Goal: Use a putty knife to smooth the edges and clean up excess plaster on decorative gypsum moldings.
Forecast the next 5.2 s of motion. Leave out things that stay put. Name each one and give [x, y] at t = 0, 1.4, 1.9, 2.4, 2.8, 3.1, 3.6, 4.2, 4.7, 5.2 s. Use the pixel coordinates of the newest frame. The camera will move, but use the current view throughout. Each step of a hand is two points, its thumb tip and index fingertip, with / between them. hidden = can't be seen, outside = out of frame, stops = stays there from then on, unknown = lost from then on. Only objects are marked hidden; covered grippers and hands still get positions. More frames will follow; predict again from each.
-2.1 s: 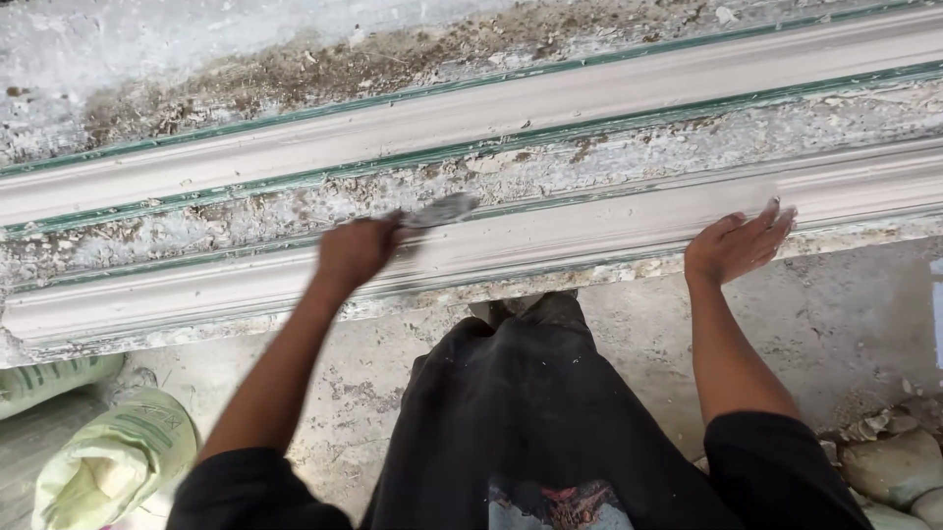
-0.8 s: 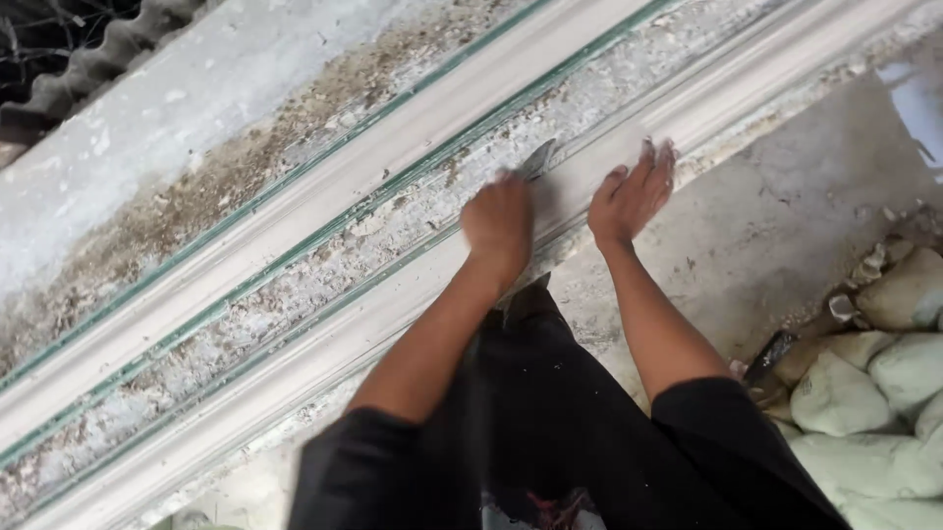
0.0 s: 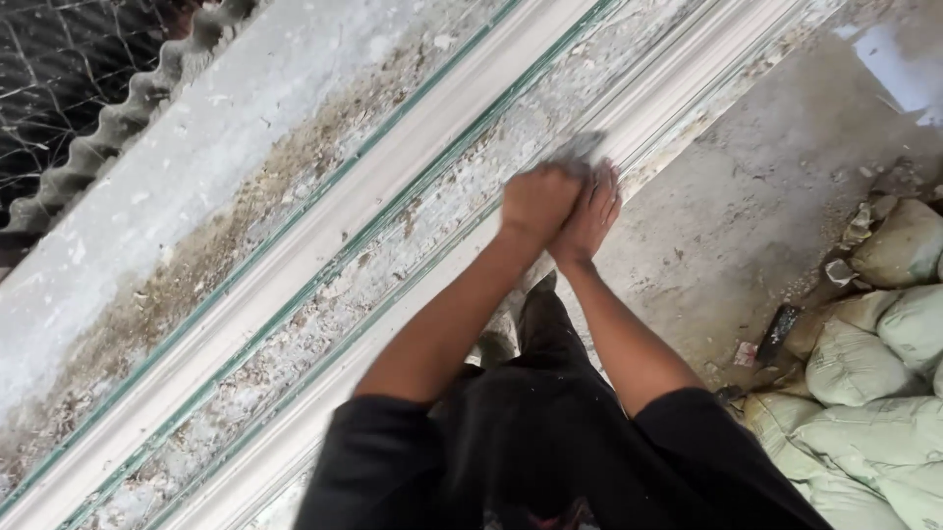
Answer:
metal putty knife: [575, 153] [673, 80] [665, 90] [549, 155] [596, 137] [581, 142] [718, 23] outside outside [704, 42]
left hand: [557, 190]/[551, 190] [630, 123]/[656, 78] [618, 131]/[641, 101] [542, 180]/[530, 192] [581, 157]/[572, 170] [571, 175]/[556, 156] [696, 56]/[705, 31] [747, 38]/outside [813, 2]/outside [703, 66]/[677, 75]
right hand: [549, 200]/[597, 162] [736, 73]/[816, 2] [724, 85]/[803, 14] [735, 83]/[813, 11] [747, 86]/[818, 17] [739, 84]/[810, 14] outside outside outside outside

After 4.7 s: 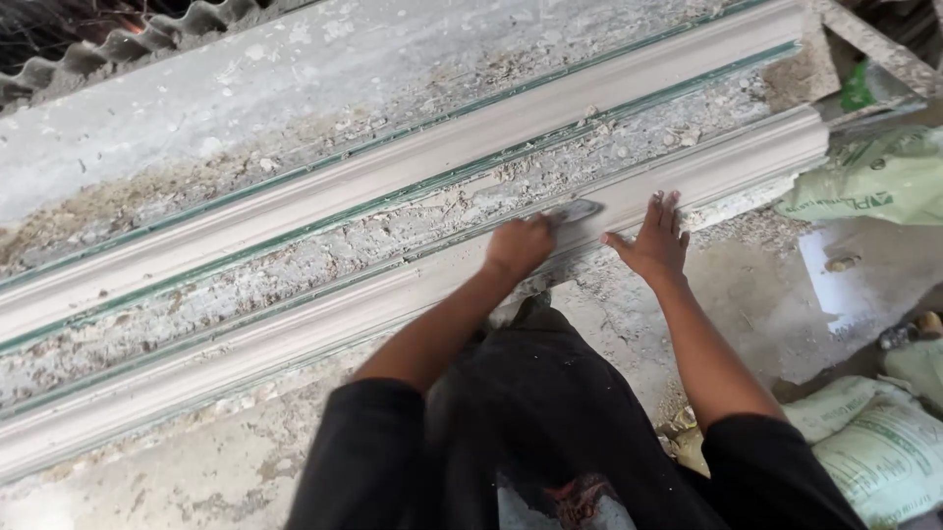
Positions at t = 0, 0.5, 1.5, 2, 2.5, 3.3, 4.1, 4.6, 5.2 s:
metal putty knife: [569, 215] [426, 244] [683, 148] [550, 208] [607, 193] [625, 186] [688, 173] [674, 182] [702, 173]
left hand: [527, 240]/[534, 220] [409, 267]/[403, 260] [648, 179]/[656, 166] [545, 228]/[539, 203] [591, 212]/[606, 186] [591, 207]/[615, 183] [642, 195]/[663, 173] [638, 194]/[661, 180] [663, 189]/[686, 171]
right hand: [600, 238]/[660, 191] [613, 233]/[672, 187] [627, 235]/[662, 192] [803, 147]/[865, 115] [805, 154]/[860, 130] [805, 155]/[856, 132] [805, 160]/[853, 138] stops

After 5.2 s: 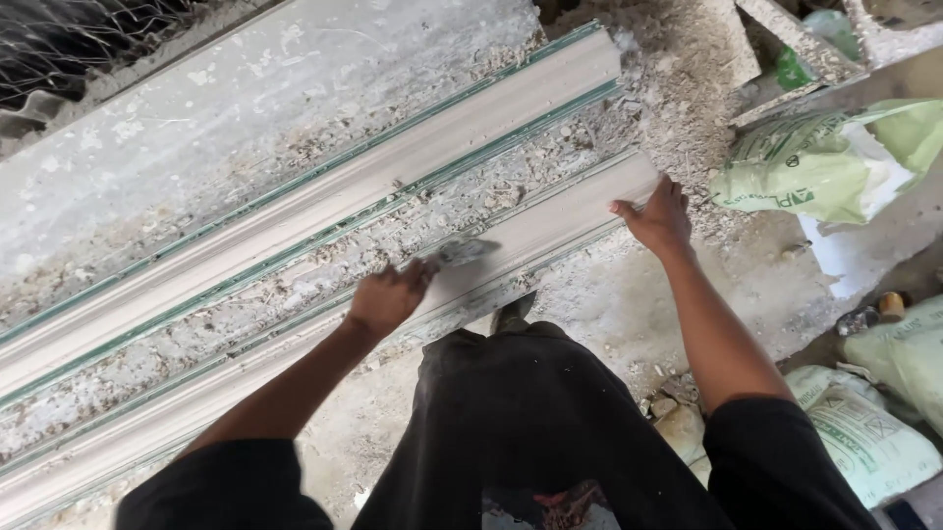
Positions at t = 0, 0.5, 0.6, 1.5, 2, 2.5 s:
metal putty knife: [455, 255] [475, 246] [466, 250] [475, 255] [506, 234] [618, 164]
left hand: [413, 277]/[434, 256] [424, 268]/[448, 249] [415, 273]/[445, 253] [459, 265]/[478, 240] [477, 252]/[499, 225] [584, 190]/[586, 176]
right hand: [610, 207]/[665, 176] [602, 211]/[656, 182] [601, 211]/[655, 182] [608, 213]/[663, 179] [603, 215]/[656, 185] [595, 216]/[639, 184]

